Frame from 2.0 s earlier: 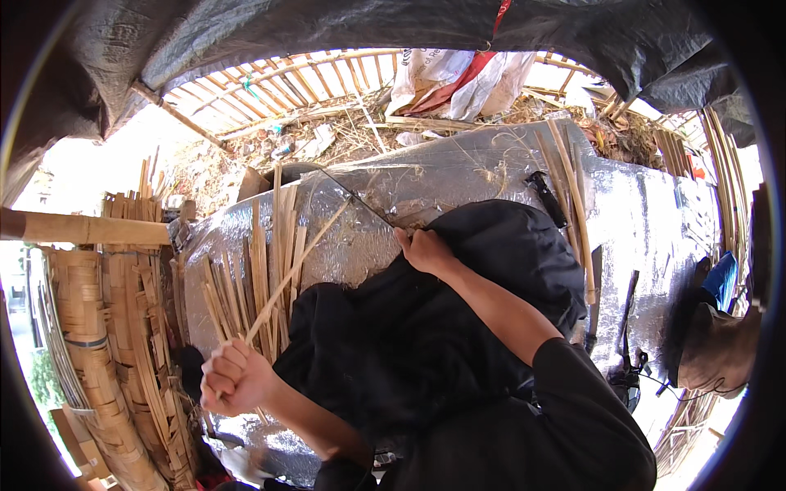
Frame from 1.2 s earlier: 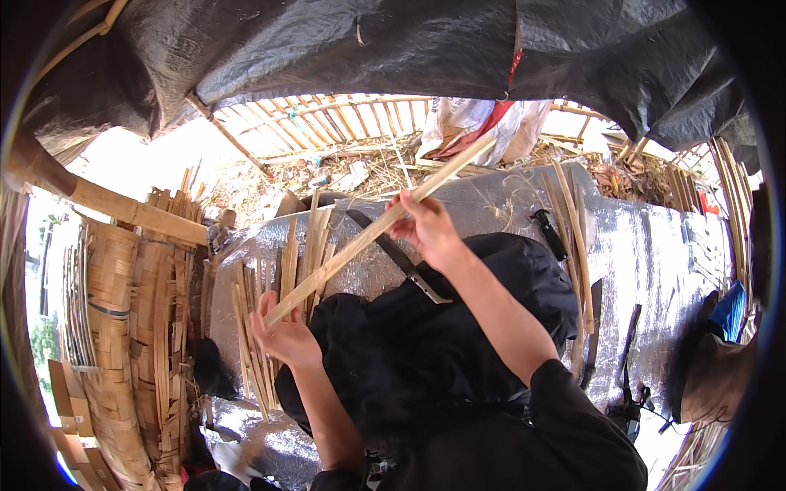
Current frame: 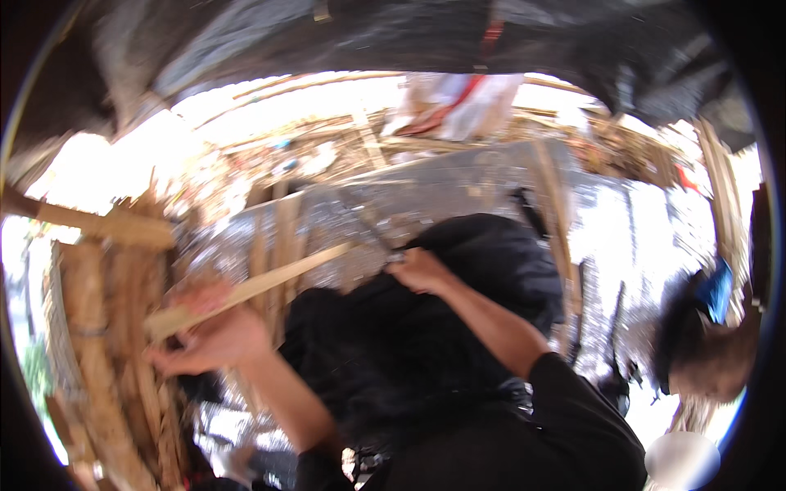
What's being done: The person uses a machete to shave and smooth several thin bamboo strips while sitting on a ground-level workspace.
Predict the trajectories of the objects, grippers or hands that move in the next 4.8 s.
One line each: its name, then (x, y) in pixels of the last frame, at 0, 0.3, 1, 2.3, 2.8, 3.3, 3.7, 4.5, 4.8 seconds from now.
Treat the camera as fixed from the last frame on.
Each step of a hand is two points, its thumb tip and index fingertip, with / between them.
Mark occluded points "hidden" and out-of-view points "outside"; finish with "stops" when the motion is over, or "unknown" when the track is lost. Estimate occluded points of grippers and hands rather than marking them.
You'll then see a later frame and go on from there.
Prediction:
machete: (370, 227) (345, 229) (299, 229) (331, 234) (317, 204) (348, 193) (342, 192) (326, 215) (328, 228)
long flat bamboo strip: (258, 285) (270, 278) (278, 262) (290, 253) (300, 240) (295, 219) (258, 226) (268, 224) (274, 232)
left hand: (142, 357)/(185, 320) (143, 312)/(182, 300) (158, 332)/(207, 302) (172, 322)/(222, 284) (225, 256)/(247, 250) (222, 202)/(241, 212) (169, 214)/(209, 231) (205, 215)/(239, 241) (219, 225)/(250, 250)
right hand: (387, 268)/(404, 279) (376, 284)/(390, 289) (341, 269)/(360, 288) (360, 270)/(374, 289) (356, 256)/(373, 283) (382, 240)/(392, 275) (377, 240)/(390, 280) (338, 238)/(355, 265) (341, 242)/(354, 267)

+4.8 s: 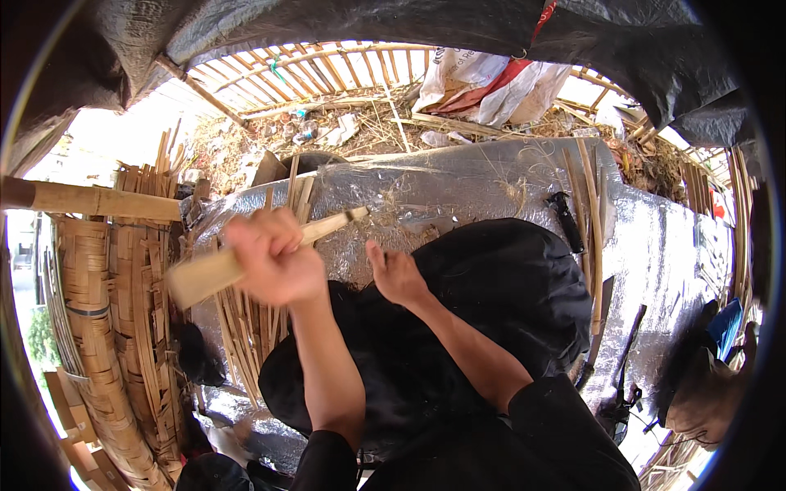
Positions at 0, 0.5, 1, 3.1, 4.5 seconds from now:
machete: (350, 217) (328, 160) (342, 210) (373, 215) (340, 228)
long flat bamboo strip: (282, 243) (289, 261) (276, 254) (261, 231) (266, 255)
left hand: (209, 236)/(251, 262) (234, 253)/(266, 287) (208, 238)/(241, 271) (170, 223)/(202, 246) (146, 322)/(187, 295)
right hand: (364, 235)/(375, 262) (365, 227)/(376, 258) (368, 252)/(378, 266) (383, 236)/(387, 274) (360, 254)/(376, 274)

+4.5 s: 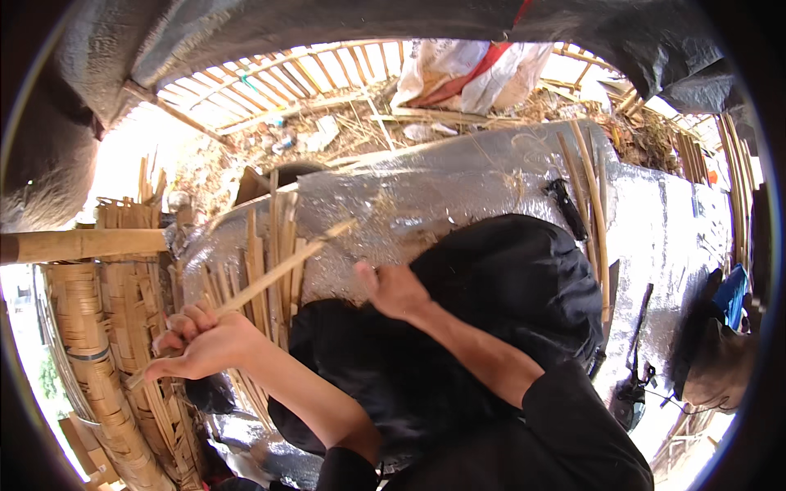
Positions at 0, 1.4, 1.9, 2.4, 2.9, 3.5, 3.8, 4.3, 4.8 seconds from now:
machete: (329, 243) (306, 248) (322, 258) (318, 246) (349, 243) (297, 258) (310, 268) (301, 275) (368, 235)
long flat bamboo strip: (252, 291) (264, 306) (262, 315) (263, 312) (264, 314) (251, 321) (269, 322) (277, 322) (267, 317)
left hand: (140, 382)/(176, 346) (176, 419)/(207, 374) (185, 427)/(216, 375) (183, 428)/(213, 377) (185, 425)/(214, 377) (179, 428)/(208, 371) (199, 438)/(228, 386) (211, 443)/(237, 389) (192, 428)/(215, 383)
right hand: (354, 270)/(373, 287) (356, 284)/(379, 301) (363, 286)/(384, 299) (369, 277)/(391, 293) (394, 274)/(415, 293) (354, 300)/(382, 323) (352, 294)/(375, 313) (347, 299)/(372, 319) (383, 267)/(398, 293)

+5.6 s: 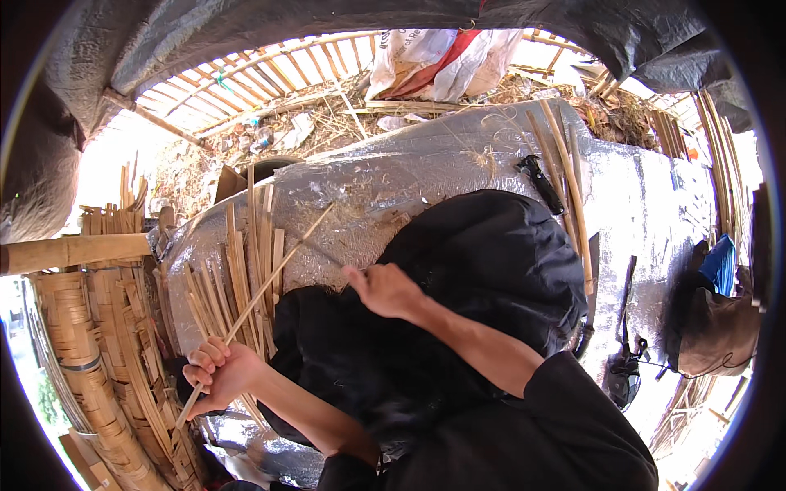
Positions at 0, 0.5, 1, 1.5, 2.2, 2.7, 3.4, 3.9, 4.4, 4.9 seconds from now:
machete: (309, 245) (341, 203) (319, 251) (339, 226) (369, 227) (350, 240) (361, 250) stops
long flat bamboo strip: (252, 303) (256, 307) (243, 329) (233, 333) (261, 354) (217, 310) (312, 250) (305, 237) (283, 258) (237, 245)
left hand: (188, 417)/(208, 376) (192, 417)/(210, 375) (174, 424)/(194, 387) (157, 455)/(176, 418) (204, 428)/(233, 394) (143, 453)/(166, 430) (166, 366)/(194, 356) (157, 355)/(184, 350) (150, 368)/(176, 367) (146, 385)/(167, 379)
right hand: (355, 264)/(378, 285) (362, 240)/(383, 267) (354, 279)/(377, 292) (371, 261)/(394, 277) (392, 257)/(408, 275) (380, 284)/(398, 277) (435, 165)/(427, 176) (442, 145)/(436, 156) (420, 155)/(423, 168) (414, 109)/(429, 86)

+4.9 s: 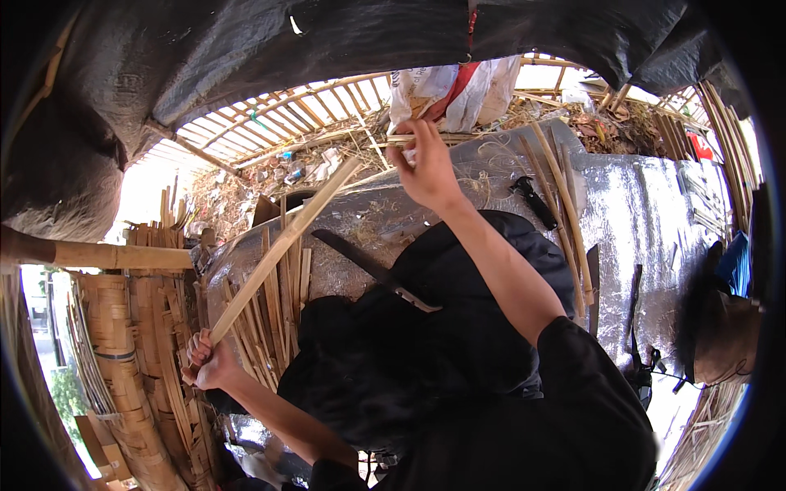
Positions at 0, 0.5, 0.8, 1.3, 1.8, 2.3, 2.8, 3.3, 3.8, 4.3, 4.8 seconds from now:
machete: (372, 268) (372, 268) (372, 268) (372, 268) (372, 268) (372, 268) (370, 258) (373, 259) (372, 259) (350, 257) (336, 259)
long flat bamboo strip: (270, 260) (295, 264) (299, 262) (308, 250) (536, 181) (569, 188) stops
short tapered bamboo strip: hidden hidden hidden hidden hidden hidden hidden (242, 328) (244, 325) (176, 252) (295, 239)
left hand: (182, 366)/(201, 362) (199, 358)/(219, 356) (209, 330)/(221, 330) (222, 304)/(230, 298) (288, 256)/(289, 248) (291, 303)/(282, 300) (270, 310)/(263, 311) (263, 317)/(260, 316) (251, 331)/(248, 333) (182, 255)/(184, 253) (263, 238)/(267, 231)
right hand: (401, 149)/(411, 128) (388, 181)/(379, 190) (405, 170)/(398, 179) (397, 208)/(406, 178) (580, 246)/(581, 241) (581, 245)/(592, 233) (411, 294)/(405, 268) (413, 295)/(407, 269) (413, 295)/(407, 270) (370, 287)/(372, 255) (360, 262)/(361, 267)

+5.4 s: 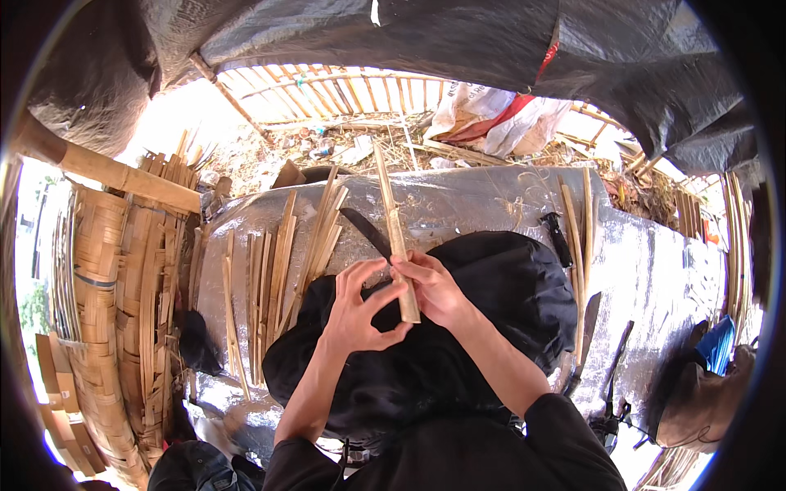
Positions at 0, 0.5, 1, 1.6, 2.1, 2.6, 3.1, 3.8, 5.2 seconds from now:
machete: (375, 238) (393, 251) (414, 212) (354, 160) (386, 194) (398, 197) (422, 201) (389, 196) (350, 237)
short tapered bamboo strip: (395, 236) (288, 218) (265, 251) (340, 201) (381, 186) (413, 180) (378, 181) (372, 210) (347, 261)
left hand: (402, 304)/(404, 282) (191, 271)/(221, 253) (136, 274)/(179, 290) (243, 179)/(280, 203) (285, 139)/(321, 169) (302, 115)/(332, 149) (267, 118)/(293, 154) (248, 197)/(291, 222) (210, 311)/(246, 317)
right hand: (397, 259)/(394, 262) (419, 300)/(433, 279) (430, 273)/(440, 287) (384, 229)/(386, 246) (406, 238)/(428, 234) (418, 235)/(426, 252) (435, 241)/(433, 271) (412, 254)/(416, 278) (382, 284)/(397, 298)

